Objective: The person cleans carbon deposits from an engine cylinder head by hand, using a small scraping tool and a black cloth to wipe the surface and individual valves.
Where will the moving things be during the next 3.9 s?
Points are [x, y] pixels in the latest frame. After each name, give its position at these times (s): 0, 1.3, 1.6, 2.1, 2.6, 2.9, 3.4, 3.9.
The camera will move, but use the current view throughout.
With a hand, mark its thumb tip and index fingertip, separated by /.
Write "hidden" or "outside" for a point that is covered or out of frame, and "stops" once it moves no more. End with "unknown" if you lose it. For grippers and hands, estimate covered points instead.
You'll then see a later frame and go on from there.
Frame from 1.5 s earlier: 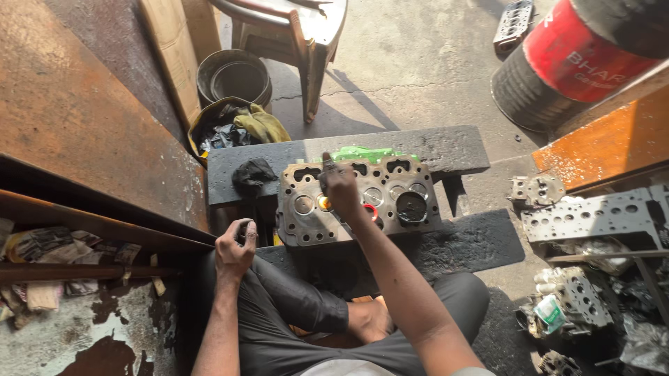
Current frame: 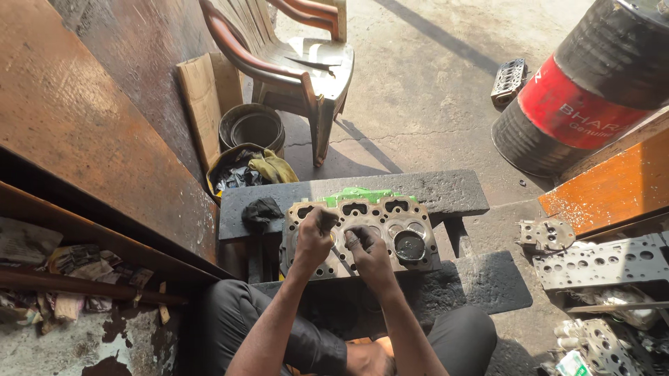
left hand: [330, 224]/[335, 218] [255, 267]/[249, 264] [253, 269]/[249, 266] [252, 263]/[249, 260] [249, 261]/[248, 258] [252, 264]/[248, 259] [279, 250]/[273, 237] [330, 211]/[331, 194]
right hand: [347, 235]/[344, 234] [325, 219]/[331, 216] [335, 221]/[327, 216] [340, 213]/[334, 208] [323, 224]/[330, 219] [320, 200]/[319, 208] [333, 187]/[329, 211] [356, 193]/[345, 189]

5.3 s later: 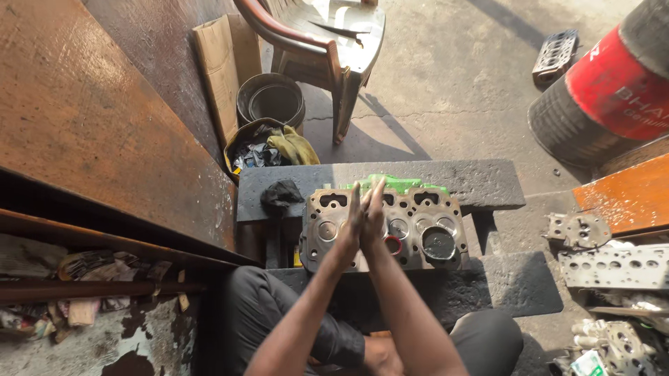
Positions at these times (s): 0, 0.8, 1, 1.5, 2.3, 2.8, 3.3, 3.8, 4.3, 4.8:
valve lapping stick with yellow suction cup: [362, 217] [347, 219] [363, 216] [354, 225] [351, 233] [353, 229] [355, 222] [355, 222] [359, 227] [355, 224]
left hand: [358, 207]/[354, 183] [339, 180]/[356, 166] [365, 222]/[353, 191] [282, 274]/[277, 259] [273, 274]/[269, 260] [271, 275]/[267, 259] [269, 275]/[267, 258] [326, 241]/[316, 219] [368, 214]/[362, 209] [360, 213]/[362, 209]
right hand: [368, 191]/[381, 175] [363, 217]/[354, 206] [358, 194]/[384, 175] [357, 224]/[352, 214] [346, 226]/[358, 205] [349, 222]/[344, 217] [345, 255]/[358, 247] [391, 325]/[396, 296] [388, 324]/[392, 304] [388, 324]/[391, 318]

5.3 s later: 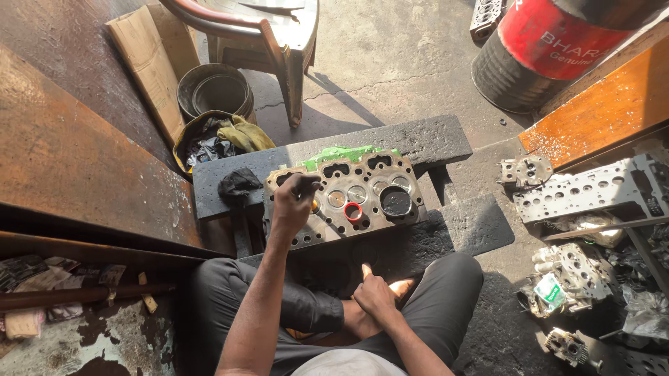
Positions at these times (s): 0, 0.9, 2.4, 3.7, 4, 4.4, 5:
left hand: [315, 183]/[314, 182] [316, 182]/[307, 180] [312, 186]/[315, 175] [313, 186]/[317, 177] [308, 187]/[309, 180] [317, 190]/[306, 187] [242, 245]/[236, 246]
right hand: [363, 285]/[367, 277] [320, 231]/[312, 219] [317, 229]/[319, 211] [317, 230]/[321, 202] [334, 226]/[324, 201] [333, 268]/[323, 266] [322, 281]/[322, 275]

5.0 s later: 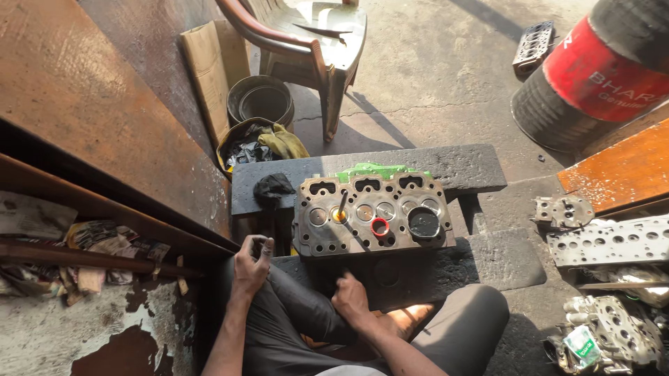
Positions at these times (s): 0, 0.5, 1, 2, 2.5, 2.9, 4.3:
left hand: [274, 240]/[266, 241] [272, 238]/[258, 230] [270, 239]/[261, 227] [270, 241]/[262, 228] [265, 236]/[259, 224] [264, 237]/[259, 224] [280, 236]/[270, 221]
right hand: [341, 289]/[341, 282] [347, 207]/[354, 187] [339, 197]/[344, 194] [343, 190]/[335, 188] [333, 191]/[335, 187] [340, 192]/[337, 189] [331, 167]/[337, 193]

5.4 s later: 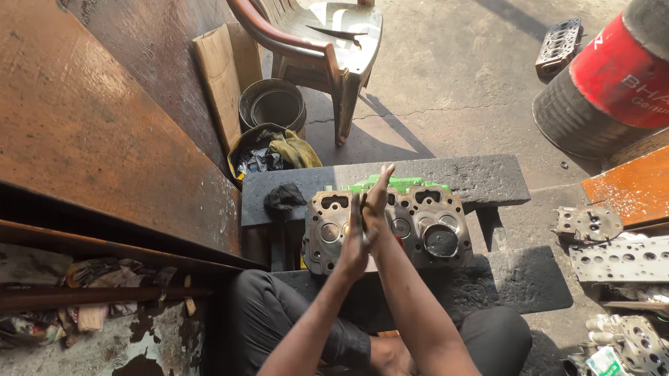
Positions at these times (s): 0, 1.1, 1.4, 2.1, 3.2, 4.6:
valve lapping stick with yellow suction cup: [360, 218] [352, 219] [360, 225] [353, 234] stops
left hand: [361, 227]/[353, 193] [346, 178]/[349, 160] [376, 261]/[356, 222] [280, 289]/[276, 271] [281, 284]/[277, 269] [278, 282]/[275, 268]
right hand: [354, 185]/[389, 171] [362, 226]/[359, 215] [395, 167]/[404, 157] [358, 225]/[350, 224] [348, 237]/[358, 233] [364, 222]/[361, 219]

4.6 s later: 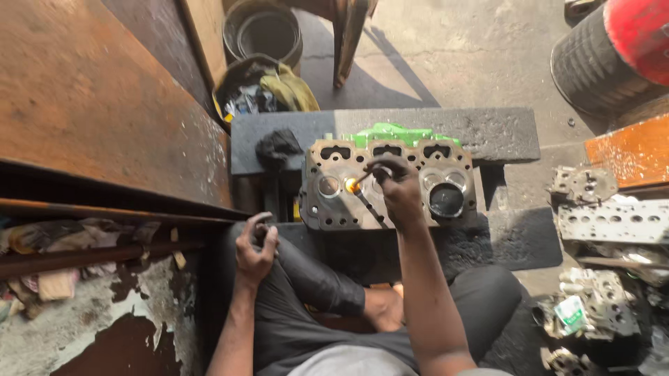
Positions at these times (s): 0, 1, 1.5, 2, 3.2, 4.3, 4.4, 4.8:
left hand: [273, 225]/[270, 210] [276, 224]/[271, 209] [273, 220]/[270, 205] [273, 223]/[270, 207] [274, 224]/[271, 209] [299, 208]/[288, 186] [326, 195]/[316, 172] [370, 163]/[379, 150]
right hand: [372, 168]/[368, 165] [366, 164]/[366, 161] [372, 167]/[363, 155] [357, 177]/[361, 159] [364, 172]/[359, 167] [366, 141]/[362, 167] [365, 143]/[362, 159] [356, 234]/[359, 230]

